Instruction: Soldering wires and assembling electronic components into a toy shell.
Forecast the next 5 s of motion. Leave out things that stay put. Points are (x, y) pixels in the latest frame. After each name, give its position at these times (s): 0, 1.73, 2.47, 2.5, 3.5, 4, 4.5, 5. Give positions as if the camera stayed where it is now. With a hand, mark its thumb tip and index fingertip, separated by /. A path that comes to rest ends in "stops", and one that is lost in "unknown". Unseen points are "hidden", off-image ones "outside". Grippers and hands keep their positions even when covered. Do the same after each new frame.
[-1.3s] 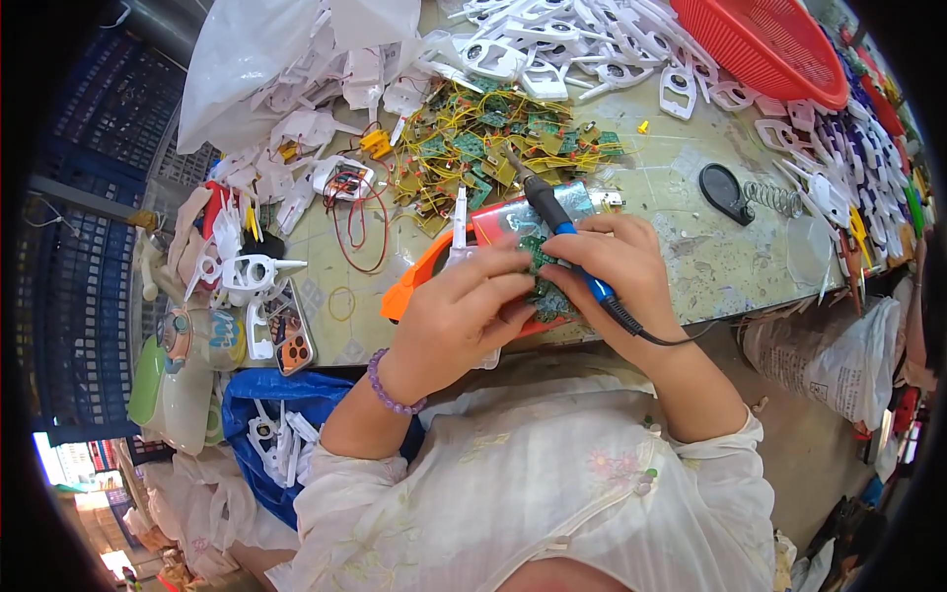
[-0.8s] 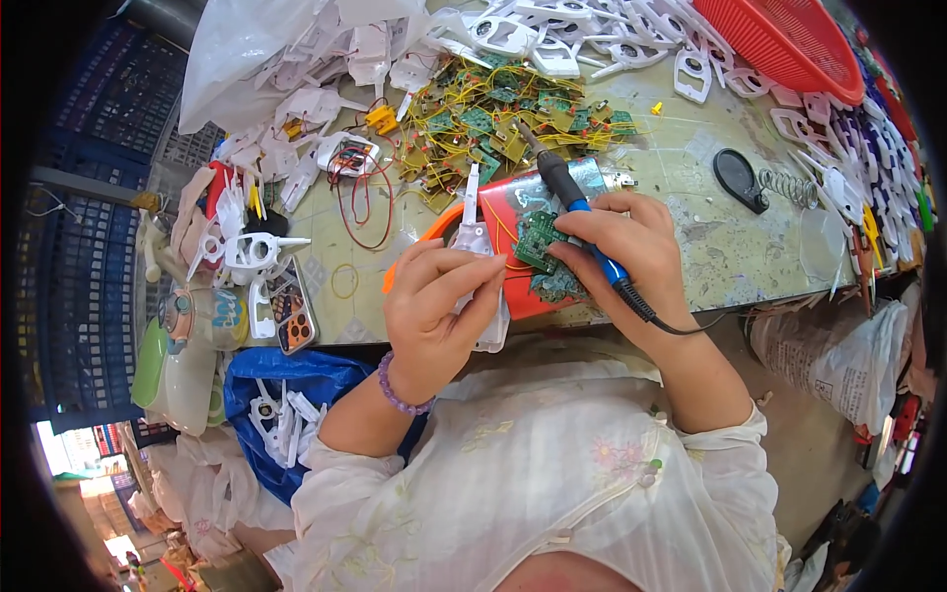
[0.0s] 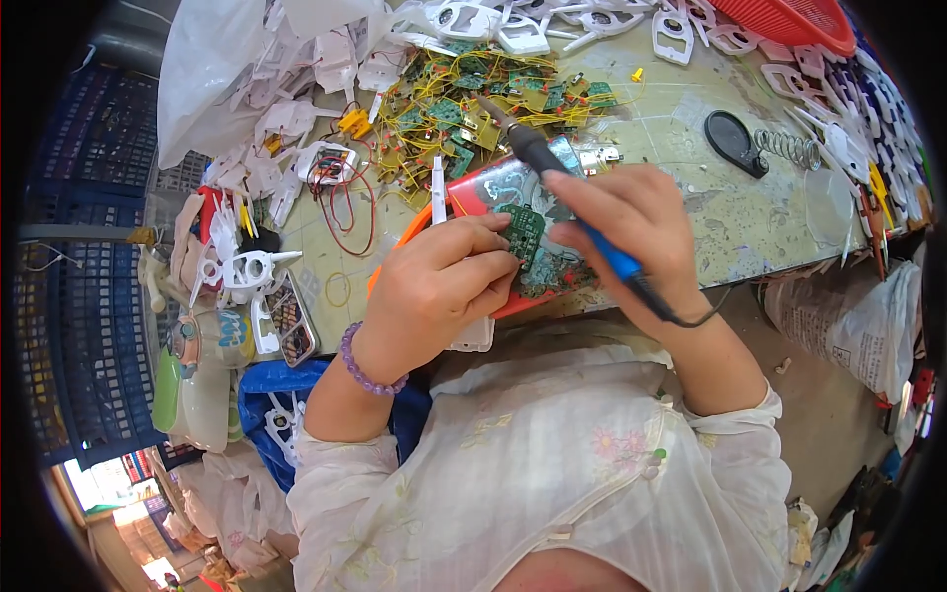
blue and black soldering iron: (562, 185) (658, 365) (857, 181) (856, 175) (817, 161) stops
green circuit board with yellow wires: (521, 234) (522, 238) (510, 240) (512, 240) (421, 256) (426, 272) (412, 231) (442, 193)
left hand: (501, 275)/(506, 262) (499, 280)/(508, 270) (494, 276)/(495, 266) (495, 277)/(496, 267) (423, 282)/(412, 215) (425, 307)/(420, 240) (421, 249)/(409, 213) (420, 230)/(420, 210)
right hand: (568, 230)/(558, 185) (663, 415)/(678, 387) (875, 168)/(864, 174) (865, 161)/(855, 168) (600, 272)/(591, 216) (449, 200)/(444, 184) (417, 241)/(386, 230) (652, 63)/(652, 65)

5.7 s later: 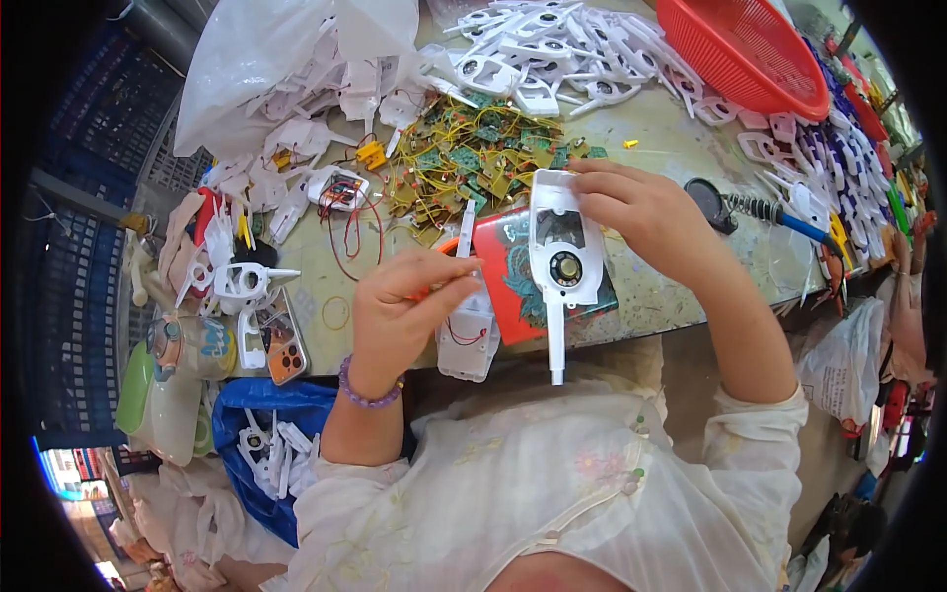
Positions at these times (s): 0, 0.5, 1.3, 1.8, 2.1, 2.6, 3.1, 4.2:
blue and black soldering iron: (780, 218) (780, 218) (780, 218) (780, 218) (780, 218) (782, 211) (739, 316) (694, 318)
left hand: (465, 284)/(467, 263) (515, 304)/(522, 289) (551, 284)/(547, 278) (542, 288)/(542, 279) (554, 290)/(552, 281) (551, 287)/(549, 279) (556, 289)/(550, 281) (561, 290)/(556, 282)
right hand: (606, 212)/(595, 201) (615, 320)/(621, 283) (602, 290)/(605, 269) (646, 266)/(649, 255) (794, 262)/(808, 261) (810, 214)/(808, 210) (804, 355)/(790, 325) (731, 365)/(727, 332)

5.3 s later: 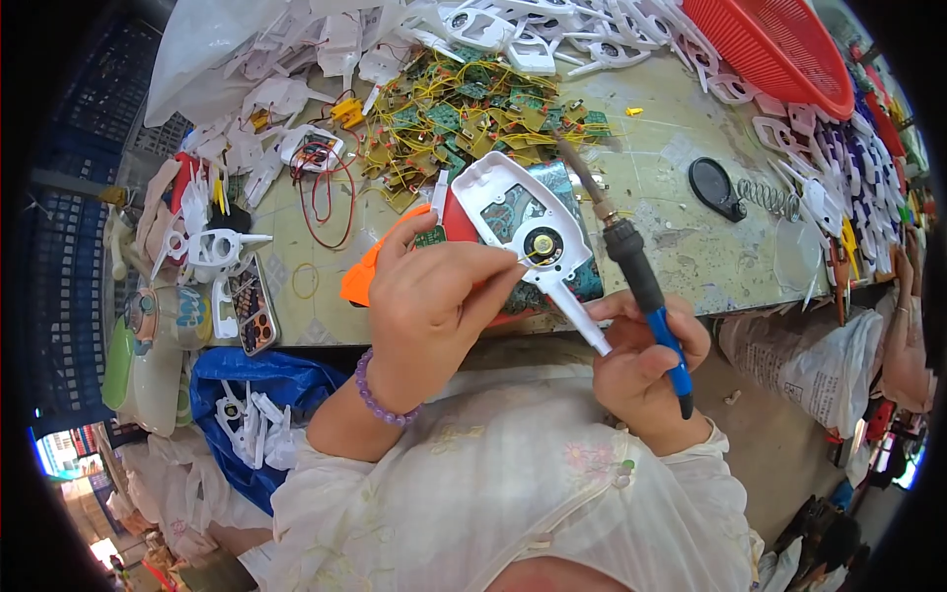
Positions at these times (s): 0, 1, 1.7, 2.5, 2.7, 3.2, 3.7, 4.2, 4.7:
blue and black soldering iron: (639, 274) (692, 320) (680, 311) (665, 345) (679, 340) (863, 307) (790, 219) stops
green circuit board with yellow wires: (429, 235) (429, 235) (429, 235) (429, 235) (429, 235) (431, 241) (432, 246) (433, 250) (426, 315)
white toy back shell with red wires: hidden hidden hidden hidden hidden hidden hidden (463, 293) (461, 323)
white toy front shell with speaker: (533, 234) (533, 234) (533, 234) (533, 234) (533, 234) (533, 234) (533, 234) (488, 245) (467, 331)
left hand: (506, 273)/(513, 260) (533, 269)/(529, 265) (534, 273)/(527, 269) (535, 269)/(526, 267) (534, 271)/(525, 269) (530, 268)/(521, 267) (494, 275)/(481, 250) (432, 343)/(458, 335) (407, 387)/(422, 354)
right hand: (647, 364)/(668, 310) (744, 390)/(741, 339) (745, 391)/(737, 336) (692, 415)/(706, 378) (730, 420)/(731, 367) (890, 343)/(881, 335) (783, 233)/(794, 228) (556, 345)/(532, 328) (489, 364)/(434, 335)

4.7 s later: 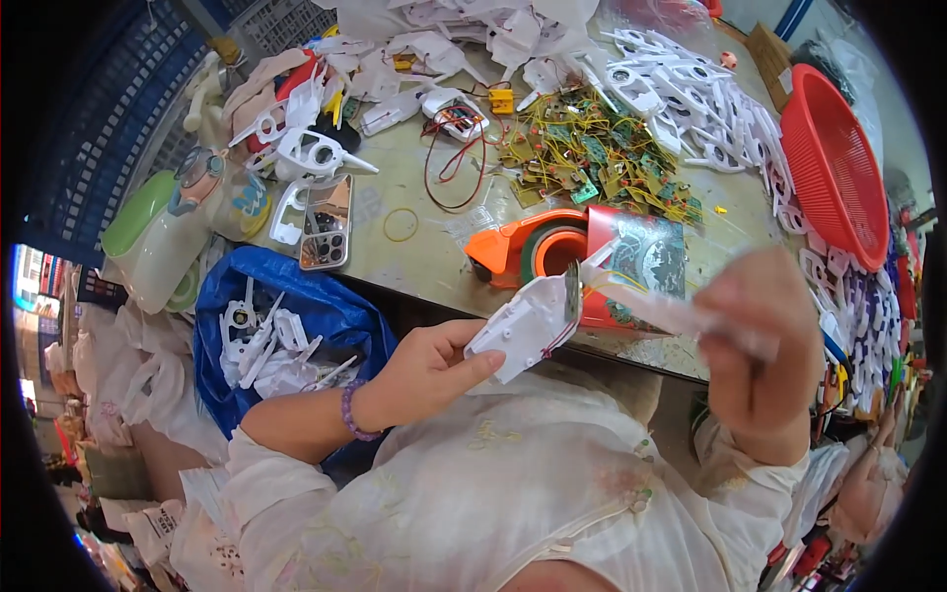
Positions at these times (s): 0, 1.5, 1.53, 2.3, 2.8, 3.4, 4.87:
green circuit board with yellow wires: (573, 293) (299, 375) (299, 375) (299, 375) (299, 375) (299, 375) hidden
white toy back shell with red wires: (524, 326) (312, 397) (312, 397) (312, 397) hidden hidden hidden
white toy front shell with speaker: (651, 306) (270, 395) (269, 394) (248, 423) (248, 423) (248, 423) hidden
blue plastic bag: (284, 340) (284, 340) (284, 340) (266, 369) (293, 371) (275, 340) (275, 340)
left hand: (497, 357)/(511, 334) (255, 377)/(244, 375) (252, 375)/(239, 376) (195, 299)/(181, 288) (327, 303)/(323, 274) (231, 236)/(216, 237) (469, 35)/(465, 37)
right hand: (688, 325)/(696, 285) (442, 402)/(432, 381) (434, 393)/(426, 374) (341, 343)/(363, 352) (387, 320)/(397, 327) (454, 366)/(450, 350) (678, 343)/(684, 337)

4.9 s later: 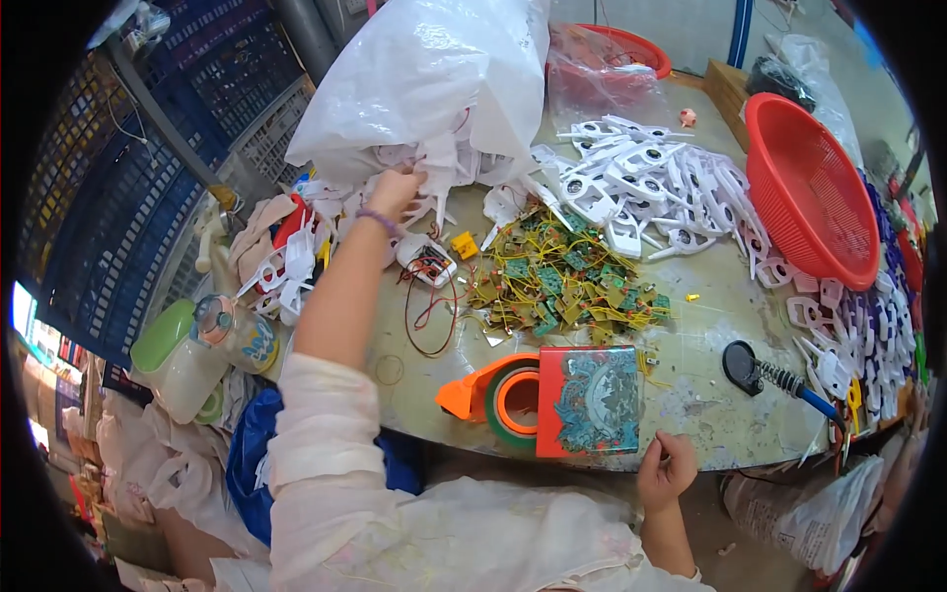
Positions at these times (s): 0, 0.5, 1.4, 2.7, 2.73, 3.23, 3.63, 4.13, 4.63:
white toy back shell with red wires: (429, 175) (501, 372) (512, 386) (503, 410) stops
green circuit board with yellow wires: hidden hidden hidden (608, 247) (606, 252) (588, 292) (610, 377) (598, 426) (613, 415)
left hand: (426, 172)/(425, 172) (458, 348)/(483, 335) (525, 398)/(525, 389) (538, 351)/(533, 325) (543, 340)/(538, 310) (564, 314)/(566, 296) (576, 394)/(590, 339) (563, 411)/(570, 396) (585, 410)/(593, 397)
right hand: (654, 441)/(657, 435) (567, 469)/(572, 460) (645, 309)/(650, 292) (618, 209)/(618, 200) (620, 208)/(619, 198) (619, 320)/(631, 282) (624, 413)/(637, 391) (613, 450)/(640, 413) (641, 421)/(650, 392)

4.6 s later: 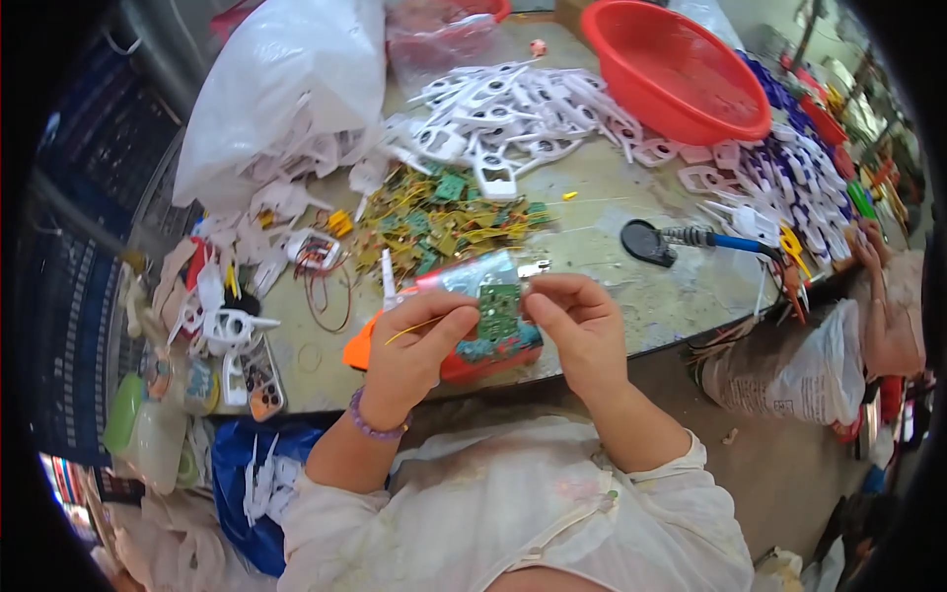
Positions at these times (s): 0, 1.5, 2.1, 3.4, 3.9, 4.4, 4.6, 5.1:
green circuit board with yellow wires: (499, 312) (495, 303) (482, 285) (457, 303) (468, 305) (472, 303) (470, 302) (460, 313)
left hand: (466, 314)/(472, 301) (402, 286)/(392, 280) (431, 312)/(429, 297) (442, 335)/(442, 324) (452, 335)/(449, 324) (457, 336)/(452, 327) (456, 337)/(452, 327) (442, 343)/(442, 328)
right hand: (530, 309)/(531, 280) (521, 303)/(514, 274) (502, 272)/(495, 247) (478, 311)/(470, 286) (485, 314)/(478, 284) (489, 315)/(475, 278) (486, 316)/(472, 280) (464, 296)/(467, 281)

